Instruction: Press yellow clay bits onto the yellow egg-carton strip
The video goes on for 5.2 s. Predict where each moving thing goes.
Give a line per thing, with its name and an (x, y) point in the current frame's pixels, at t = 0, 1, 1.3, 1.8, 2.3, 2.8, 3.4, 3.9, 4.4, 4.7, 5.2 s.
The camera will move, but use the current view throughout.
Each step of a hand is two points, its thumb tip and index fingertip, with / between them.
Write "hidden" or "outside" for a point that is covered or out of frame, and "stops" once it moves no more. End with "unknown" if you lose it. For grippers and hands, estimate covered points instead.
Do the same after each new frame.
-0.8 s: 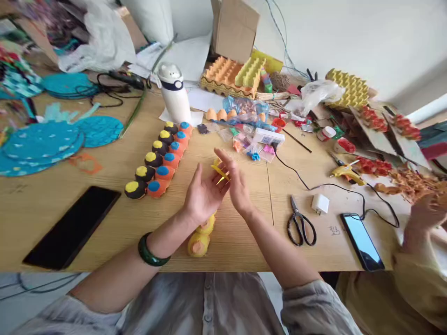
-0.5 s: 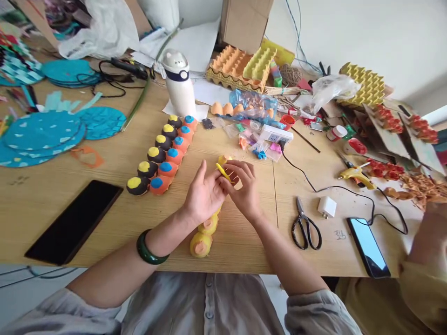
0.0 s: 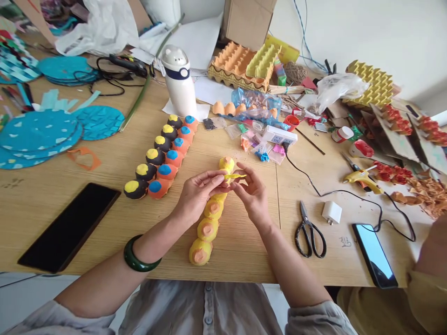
small roll of yellow clay: (235, 176) (233, 192) (233, 192) (229, 189) (227, 192) (245, 187) (242, 190) (234, 185) (240, 180) (237, 180) (241, 187)
left hand: (226, 176)/(226, 173) (232, 184)/(232, 179) (230, 188)/(233, 181) (225, 189)/(229, 188) (224, 191)/(227, 193) (220, 180)/(219, 179) (231, 180)/(232, 180) (233, 189)/(240, 182) (227, 177)/(221, 165) (228, 173)/(219, 159) (228, 176)/(225, 168)
right hand: (229, 183)/(234, 165) (233, 186)/(228, 192) (232, 185)/(229, 195) (230, 187)/(228, 194) (228, 187)/(225, 197) (242, 177)/(239, 179) (240, 177)/(234, 185) (238, 183)/(234, 188) (242, 176)/(241, 183) (240, 177)/(239, 184) (232, 184)/(230, 187)

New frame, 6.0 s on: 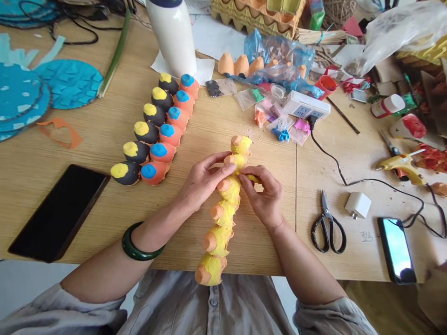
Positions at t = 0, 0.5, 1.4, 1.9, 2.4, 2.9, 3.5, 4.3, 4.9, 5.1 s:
yellow clay-covered egg-carton strip: (224, 208) (221, 212) (227, 207) (230, 210) (229, 206) (226, 204) (218, 203) (225, 216) stops
small roll of yellow clay: (252, 178) (245, 172) hidden hidden hidden (248, 191) (249, 192) stops
left hand: (237, 163)/(237, 155) (236, 167)/(237, 159) (236, 174)/(236, 157) (237, 172)/(239, 157) (239, 173)/(240, 159) (239, 168)/(237, 161) (241, 170)/(243, 160) (235, 181)/(234, 166) (238, 180)/(235, 168) (238, 181)/(235, 169)
right hand: (241, 176)/(238, 175) (248, 170)/(245, 167) (240, 174)/(240, 182) (242, 171)/(242, 180) (242, 173)/(237, 177) (242, 174)/(236, 174) (239, 173)/(240, 182) (241, 173)/(239, 187) stops

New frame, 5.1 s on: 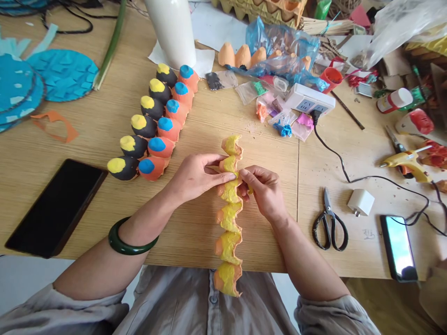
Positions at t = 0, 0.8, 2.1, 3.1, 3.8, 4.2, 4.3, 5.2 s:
yellow clay-covered egg-carton strip: (229, 213) (224, 208) (229, 206) (228, 207) (235, 206) (228, 207) (227, 207) (231, 206)
left hand: (239, 177)/(236, 165) (241, 178)/(236, 159) (239, 171)/(239, 157) (241, 176)/(240, 159) (233, 177)/(238, 157) (240, 175)/(242, 154) (240, 171)/(243, 154) (240, 167)/(242, 152)

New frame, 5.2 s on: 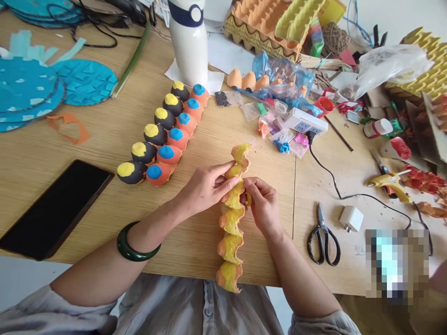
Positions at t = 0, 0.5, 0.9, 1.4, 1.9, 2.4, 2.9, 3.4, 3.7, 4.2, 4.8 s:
yellow clay-covered egg-carton strip: (232, 215) (236, 210) (228, 213) (227, 219) (228, 228) (231, 227) (225, 232) (229, 226) (233, 223) (232, 225) (236, 226)
left hand: (243, 179)/(244, 165) (239, 168)/(243, 162) (242, 177)/(240, 168) (242, 180)/(246, 168) (241, 186)/(244, 176) (238, 193)/(237, 165) (238, 196)/(243, 179) (240, 189)/(240, 179) (241, 184)/(241, 178) (242, 184)/(238, 182) (244, 176)/(245, 176)
right hand: (245, 179)/(240, 188) (250, 176)/(247, 186) (246, 179)/(242, 186) (243, 183)/(246, 190) (244, 181)/(246, 194) (248, 179)/(247, 201) (244, 181)/(241, 200) (250, 176)/(244, 194) (243, 185)/(236, 188) (246, 182)/(241, 195) (244, 182)/(241, 195)

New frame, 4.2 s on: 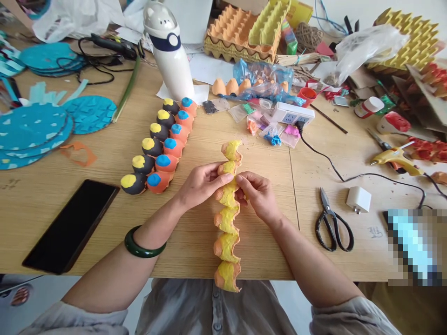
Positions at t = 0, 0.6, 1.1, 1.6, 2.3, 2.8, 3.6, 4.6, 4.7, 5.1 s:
yellow clay-covered egg-carton strip: (228, 214) (231, 213) (229, 207) (230, 208) (230, 214) (211, 219) stops
small roll of yellow clay: hidden hidden (253, 175) (253, 160) (246, 166) (240, 172) (237, 178) stops
left hand: (235, 177)/(233, 177) (235, 168)/(239, 170) (228, 164)/(229, 165) (230, 164)/(230, 164) (234, 174)/(231, 168) (231, 172)/(233, 158) (234, 177)/(238, 177) (235, 176)/(235, 179) stops
right hand: (237, 174)/(237, 189) (235, 174)/(237, 189) (254, 181)/(253, 159) (252, 163)/(250, 159) (248, 167)/(245, 165) (243, 168)/(241, 178) (240, 173)/(237, 185) stops

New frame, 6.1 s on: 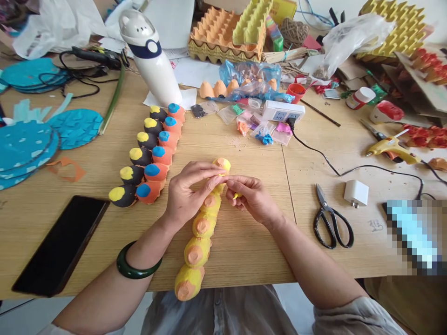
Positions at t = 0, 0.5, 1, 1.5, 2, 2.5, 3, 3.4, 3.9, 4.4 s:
yellow clay-covered egg-carton strip: (203, 226) (203, 226) (198, 223) (198, 225) (195, 231) (194, 232) (193, 239) (199, 235) (190, 243) (195, 238)
small roll of yellow clay: (236, 195) (238, 188) (236, 187) (236, 190) (235, 193) (235, 196) (230, 201) (232, 196) (228, 203) (231, 196)
left hand: (220, 176)/(227, 174) (218, 176)/(223, 159) (219, 176)/(212, 155) (218, 174)/(222, 162) (219, 175)/(225, 169) (220, 177)/(223, 174) (218, 183)/(225, 175) (217, 176)/(228, 169) (217, 187)/(222, 179) (217, 182)/(229, 169)
right hand: (226, 180)/(218, 186) (231, 172)/(229, 182) (231, 171)/(228, 179) (236, 181)/(225, 174) (231, 185)/(217, 175) (235, 180)/(226, 173) (218, 181)/(218, 192) (224, 177)/(222, 187) (218, 185)/(219, 197) (222, 183)/(223, 189)

